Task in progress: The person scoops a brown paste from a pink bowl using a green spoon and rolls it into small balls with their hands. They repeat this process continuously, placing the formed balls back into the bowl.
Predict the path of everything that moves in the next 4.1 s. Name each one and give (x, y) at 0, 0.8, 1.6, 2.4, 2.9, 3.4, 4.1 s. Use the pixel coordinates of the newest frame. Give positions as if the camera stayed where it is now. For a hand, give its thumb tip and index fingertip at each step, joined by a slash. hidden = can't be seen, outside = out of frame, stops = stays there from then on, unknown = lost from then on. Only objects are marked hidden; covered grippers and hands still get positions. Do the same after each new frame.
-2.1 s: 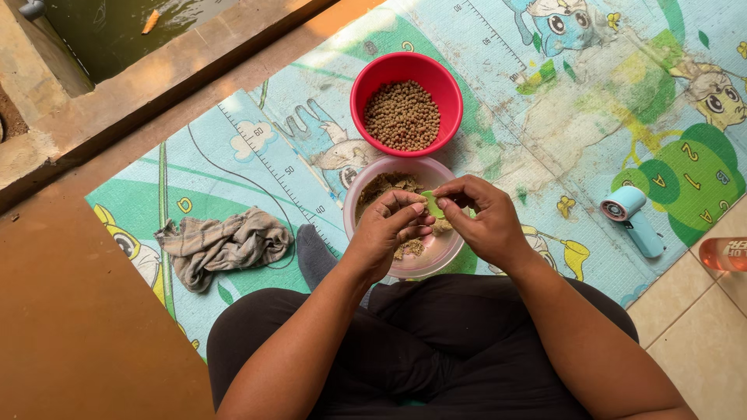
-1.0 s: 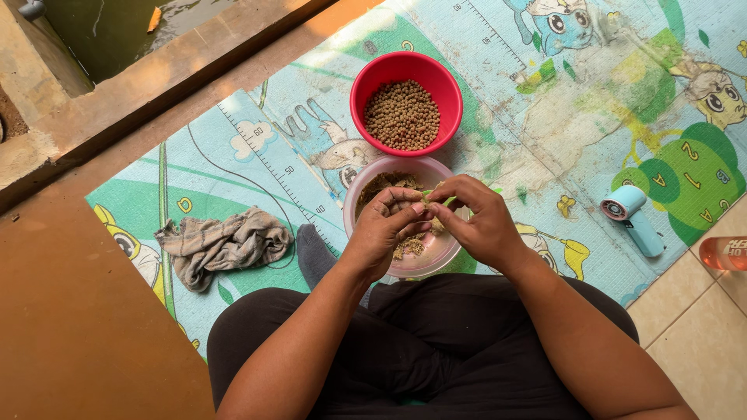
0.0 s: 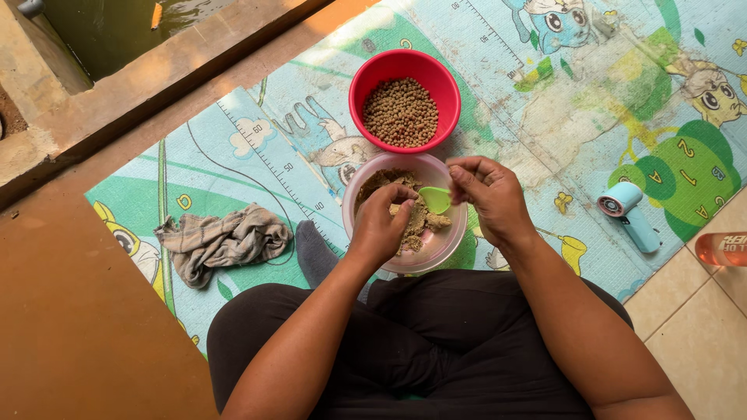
rolled piece of brown paste: hidden (415, 202) hidden hidden (394, 190) (413, 193) hidden
left hand: (410, 201)/(409, 195) (390, 182)/(404, 195) (414, 174)/(437, 169) (414, 174)/(432, 175) (367, 166)/(401, 152) (374, 173)/(414, 161) (393, 181)/(414, 172)
right hand: (457, 169)/(449, 164) (424, 221)/(431, 204) (401, 184)/(406, 137) (429, 197)/(432, 132) (433, 203)/(426, 146) (427, 190)/(423, 143) (414, 206)/(404, 150)

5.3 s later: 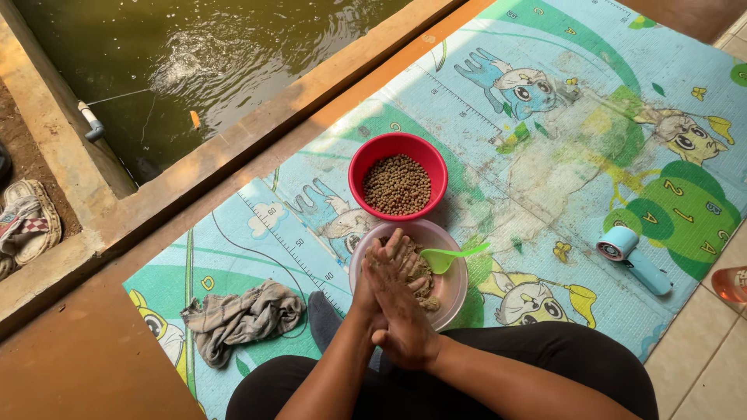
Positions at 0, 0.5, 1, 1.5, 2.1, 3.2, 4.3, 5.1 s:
rolled piece of brown paste: hidden (394, 272) (396, 288) (394, 266) (412, 246) (408, 250) stops
left hand: (379, 248)/(401, 239) (367, 252)/(409, 238) (373, 250)/(418, 235) (385, 234)/(425, 226) (410, 257)/(409, 252) (402, 254)/(405, 252) stops
right hand: (381, 313)/(375, 241) (388, 262)/(404, 204) (409, 250)/(424, 196) (393, 279)/(399, 209) (432, 243)/(417, 227) (425, 249)/(421, 240) (416, 248)/(410, 240) (424, 234)/(415, 234)

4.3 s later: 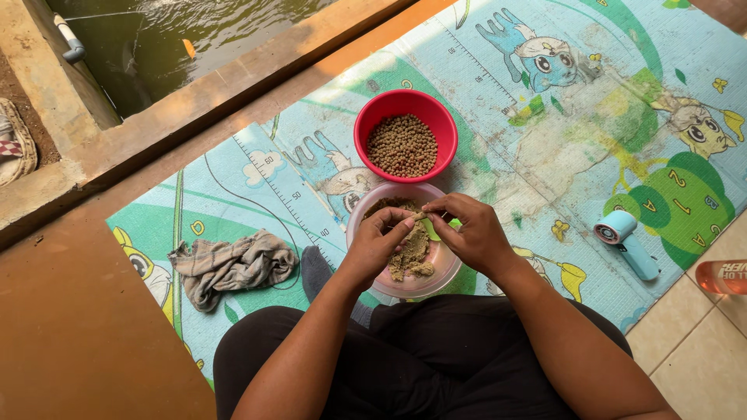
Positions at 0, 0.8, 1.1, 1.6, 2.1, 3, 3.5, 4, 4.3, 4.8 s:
right hand: (430, 217)/(424, 207) (441, 203)/(430, 202) (447, 197)/(437, 196) (427, 217)/(424, 207) (431, 218)/(425, 209) (438, 206)/(431, 191) (428, 221)/(424, 210) (440, 210)/(430, 201) (447, 204)/(437, 200) (426, 221)/(422, 210)

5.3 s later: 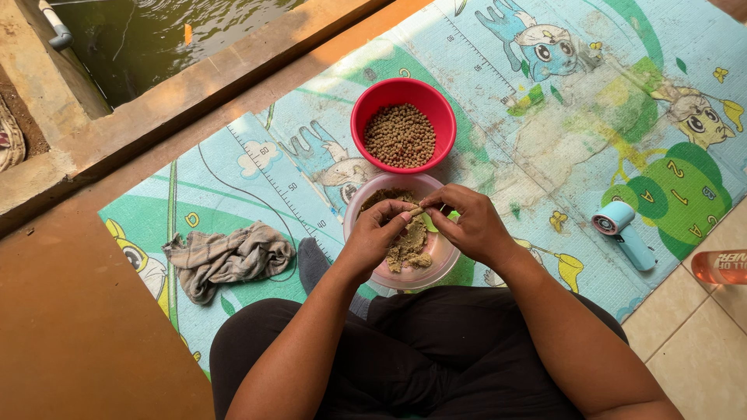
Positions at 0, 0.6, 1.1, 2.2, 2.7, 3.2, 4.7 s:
rolled piece of brown paste: (416, 211) (413, 208) (391, 201) (208, 248) (240, 198) (247, 192) (409, 214)
left hand: (407, 213)/(414, 211) (406, 210)/(412, 208) (387, 204)/(392, 200) (198, 240)/(202, 233) (229, 191)/(233, 185) (237, 184)/(241, 179) (403, 216)/(406, 216)
right hand: (429, 212)/(425, 204) (456, 194)/(444, 191) (422, 264)/(406, 235) (570, 268)/(555, 206) unknown

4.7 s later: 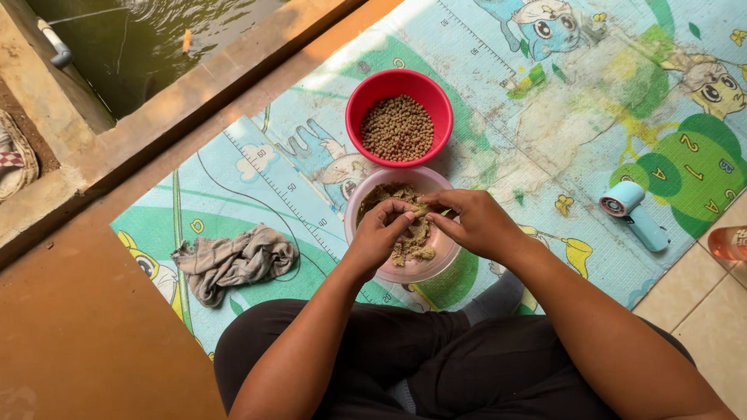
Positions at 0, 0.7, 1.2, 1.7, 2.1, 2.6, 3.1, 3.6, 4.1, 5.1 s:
right hand: (431, 218)/(425, 203) (439, 210)/(433, 202) (443, 208)/(438, 199) (438, 212)/(432, 201) (450, 200)/(443, 193) (457, 193)/(451, 172) (435, 213)/(430, 203) (450, 200)/(440, 195) (457, 190)/(450, 184) (446, 206)/(439, 199)

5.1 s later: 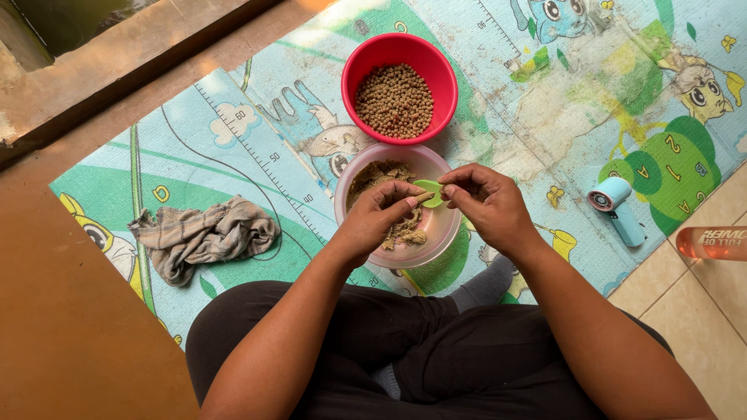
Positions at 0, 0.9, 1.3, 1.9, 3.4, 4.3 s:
right hand: (447, 190)/(440, 182) (431, 201)/(427, 189) (434, 200)/(431, 188) (457, 182)/(446, 177) (451, 182)/(441, 180) (434, 200)/(429, 190)

